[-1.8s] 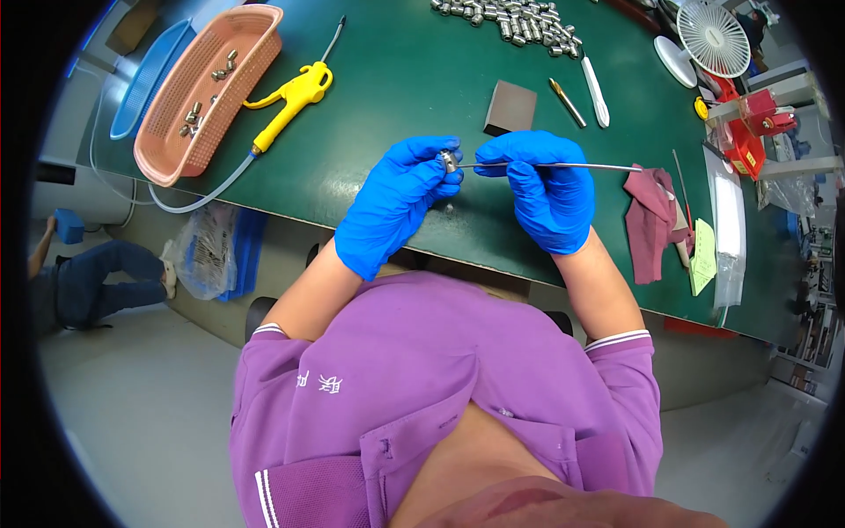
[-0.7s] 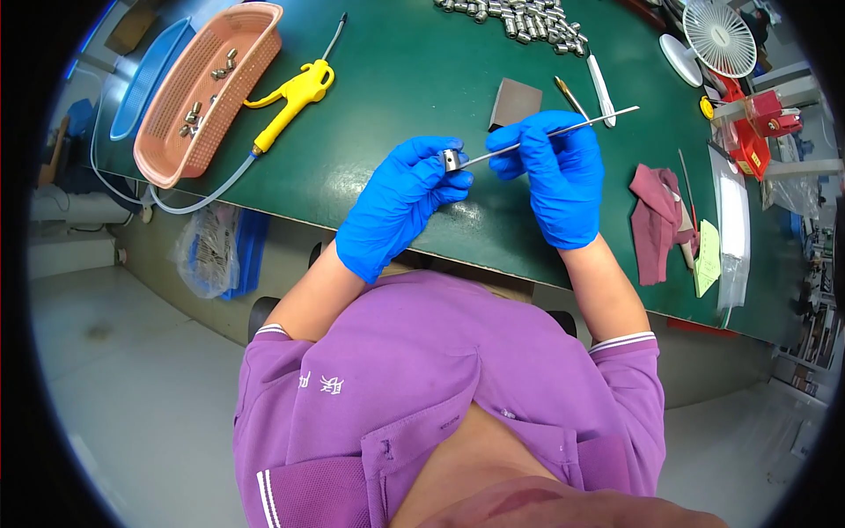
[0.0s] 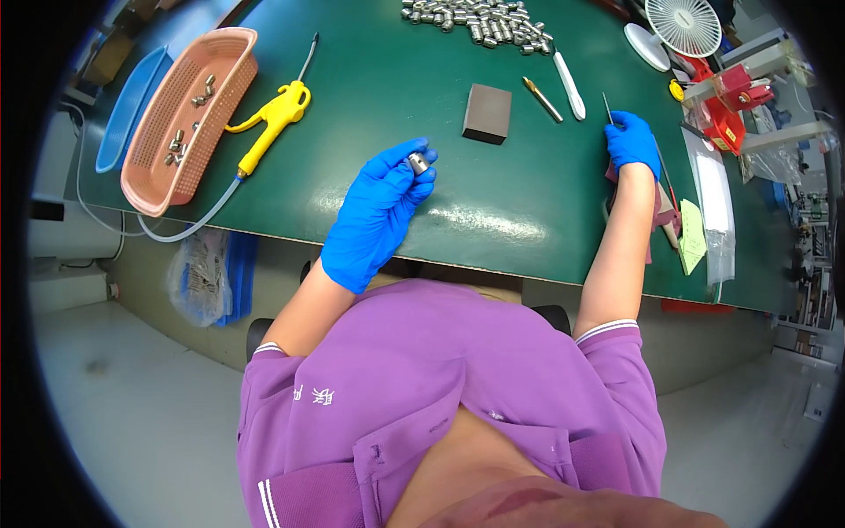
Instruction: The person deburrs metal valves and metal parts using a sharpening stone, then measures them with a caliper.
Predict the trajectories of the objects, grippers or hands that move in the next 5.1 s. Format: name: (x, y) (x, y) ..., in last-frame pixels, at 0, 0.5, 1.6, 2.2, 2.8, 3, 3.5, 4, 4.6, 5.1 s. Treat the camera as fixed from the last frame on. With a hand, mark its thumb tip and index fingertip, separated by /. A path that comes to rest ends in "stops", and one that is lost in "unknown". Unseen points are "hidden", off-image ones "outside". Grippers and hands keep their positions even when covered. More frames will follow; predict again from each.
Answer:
gray-brown sharpening stone block: (487, 114) (482, 117) (476, 129) (454, 139) (429, 179) (483, 120) (432, 176) (433, 168) (481, 120) (444, 168)
left hand: (406, 164)/(420, 142) (419, 159)/(428, 139) (422, 176)/(428, 156) (411, 166)/(418, 141) (416, 167)/(421, 146) (410, 169)/(417, 145) (416, 165)/(422, 145) (414, 164)/(419, 144) (413, 165)/(419, 140) (422, 175)/(425, 157)
right hand: (611, 121)/(616, 113) (477, 150)/(478, 105) (462, 166)/(475, 105) (444, 184)/(466, 112) (428, 231)/(435, 153) (459, 159)/(490, 97) (429, 237)/(437, 153) (430, 220)/(443, 156) (463, 155)/(494, 99) (443, 209)/(452, 137)

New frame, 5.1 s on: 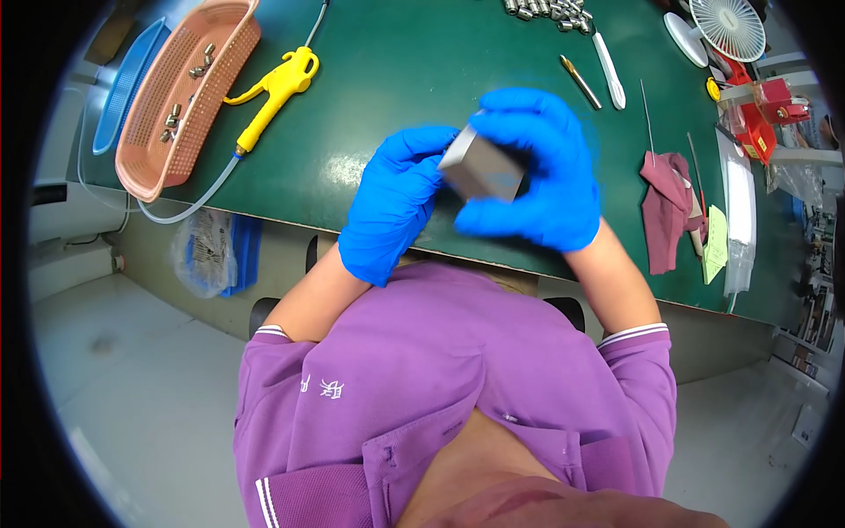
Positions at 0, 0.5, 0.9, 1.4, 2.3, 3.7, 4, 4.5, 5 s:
gray-brown sharpening stone block: (482, 166) (517, 129) (531, 110) (484, 142) (514, 115) (464, 183) (476, 168) (500, 131) (468, 171)
left hand: (444, 155)/(449, 134) (453, 155)/(444, 110) (446, 152)/(449, 114) (442, 148)/(448, 127) (440, 145)/(454, 128) (441, 148)/(449, 129) (439, 148)/(445, 126) stops
right hand: (468, 199)/(483, 118) (486, 162)/(506, 100) (501, 135)/(530, 82) (453, 212)/(462, 141) (481, 152)/(513, 79) (453, 218)/(465, 136) (451, 211)/(469, 130) (468, 177)/(493, 102) (445, 219)/(461, 140)

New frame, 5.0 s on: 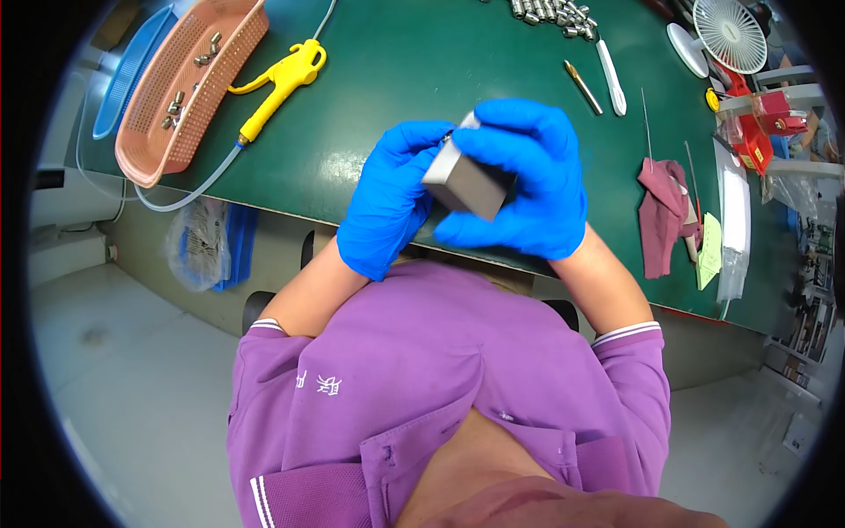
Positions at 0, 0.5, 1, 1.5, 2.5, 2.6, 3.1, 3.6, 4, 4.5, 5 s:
gray-brown sharpening stone block: (470, 170) (515, 116) (467, 178) (468, 175) (470, 177) (499, 127) (472, 176) (512, 117) (475, 171) (517, 125) (516, 120)
right hand: (445, 217)/(464, 140) (483, 144)/(518, 80) (455, 232)/(460, 144) (446, 225)/(466, 144) (450, 229)/(461, 154) (469, 153)/(500, 92) (455, 238)/(465, 141) (478, 144)/(513, 86) (457, 221)/(470, 135) (488, 152)/(517, 87) (483, 147)/(515, 86)

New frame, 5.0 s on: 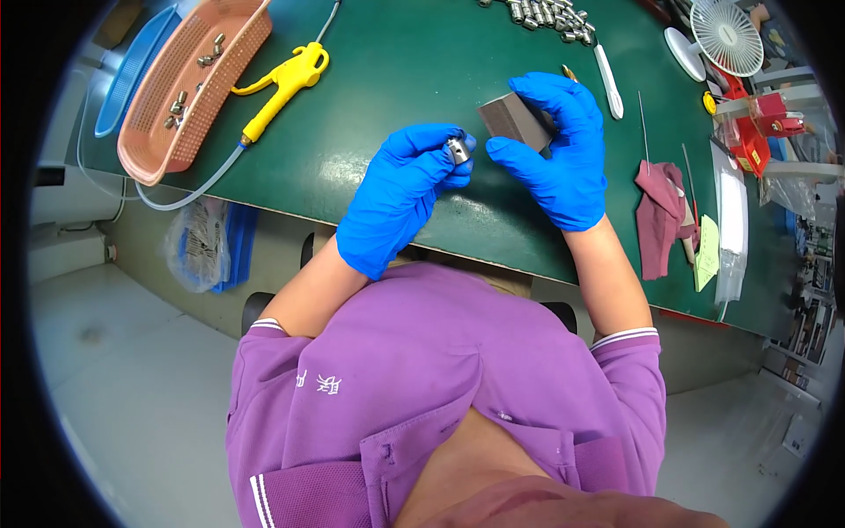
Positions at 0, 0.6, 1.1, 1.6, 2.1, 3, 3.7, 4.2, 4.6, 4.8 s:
small cylindrical metal valve part: (457, 150) (452, 142) (455, 144) (452, 147) (443, 143) (445, 148) (437, 145) (432, 142) (455, 159) (465, 144)
gray-brown sharpening stone block: (516, 123) (530, 113) (476, 175) (514, 128) (516, 122) (516, 125) (465, 166) (497, 127) (504, 120) (504, 120)
left hand: (444, 152)/(455, 131) (440, 147)/(451, 116) (442, 146)/(448, 127) (440, 145)/(449, 123) (433, 145)/(448, 131) (426, 135)/(448, 126) (415, 120)/(452, 129) (407, 116)/(459, 134) (425, 122)/(456, 144) (424, 126)/(456, 135)
right hand: (484, 149)/(516, 90) (497, 137)/(529, 81) (459, 228)/(472, 137) (483, 156)/(513, 93) (487, 149)/(518, 86) (486, 156)/(519, 88) (451, 213)/(461, 145) (473, 151)/(498, 99) (462, 172)/(457, 132) (470, 156)/(465, 132)

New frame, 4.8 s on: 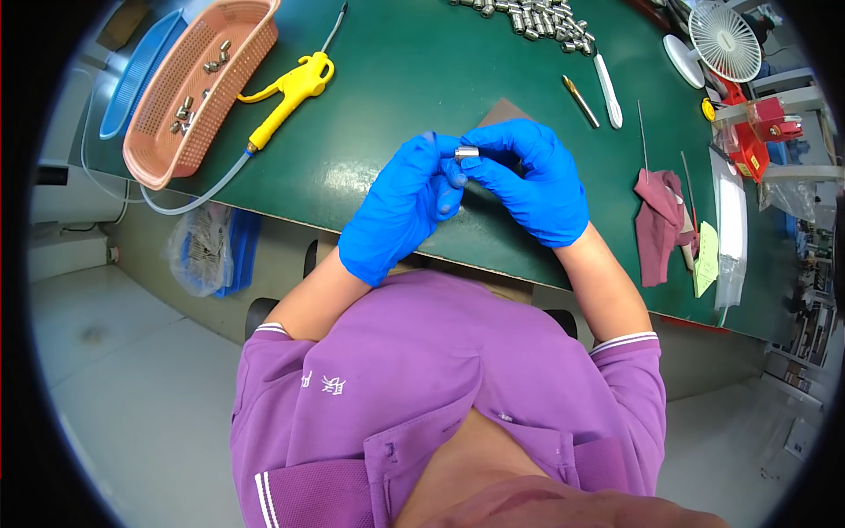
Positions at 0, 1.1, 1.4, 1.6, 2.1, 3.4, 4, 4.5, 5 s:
small cylindrical metal valve part: (466, 154) (454, 167) (454, 169) (454, 167) (448, 162) (463, 169) (481, 149) (463, 167) (451, 166)
left hand: (426, 136)/(457, 145) (428, 145)/(468, 144) (432, 148)/(467, 141) (428, 149)/(455, 140) (424, 147)/(451, 143) (457, 151)/(463, 122) (423, 130)/(458, 124) (453, 159)/(463, 153) (439, 159)/(459, 143)
right hand: (471, 166)/(466, 143) (462, 185)/(458, 169) (466, 184)/(462, 164) (465, 187)/(465, 163) (468, 188)/(467, 164) (469, 183)/(469, 149) (488, 160)/(502, 137) (472, 178)/(478, 149) (468, 177)/(468, 142)

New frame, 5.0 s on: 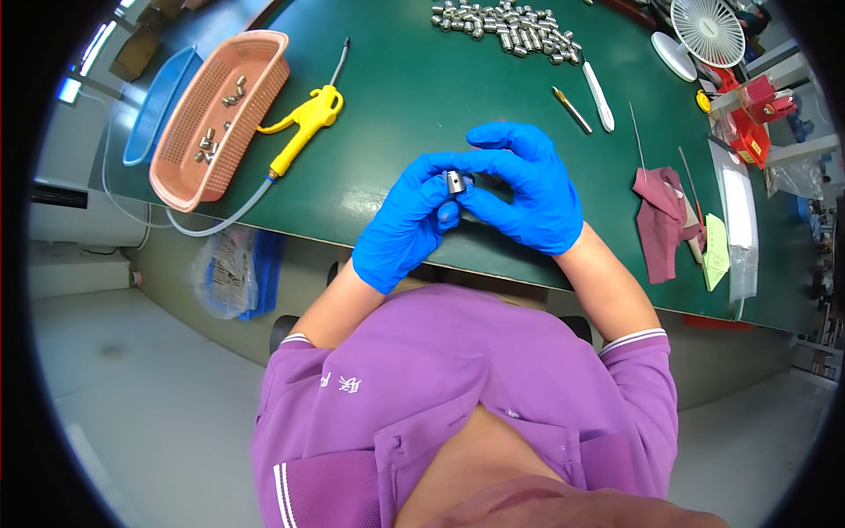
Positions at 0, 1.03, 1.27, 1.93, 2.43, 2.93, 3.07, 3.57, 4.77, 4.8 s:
small cylindrical metal valve part: (454, 182) (351, 131) (350, 121) (334, 125) (325, 123) (323, 131) (320, 130) hidden hidden hidden
left hand: (443, 176)/(461, 162) (322, 131)/(347, 88) (322, 123)/(336, 94) (325, 121)/(322, 83) (292, 128)/(326, 100) (283, 131)/(329, 116) (285, 129)/(324, 120) (413, 149)/(444, 161) (424, 195)/(424, 165) (428, 196)/(431, 167)

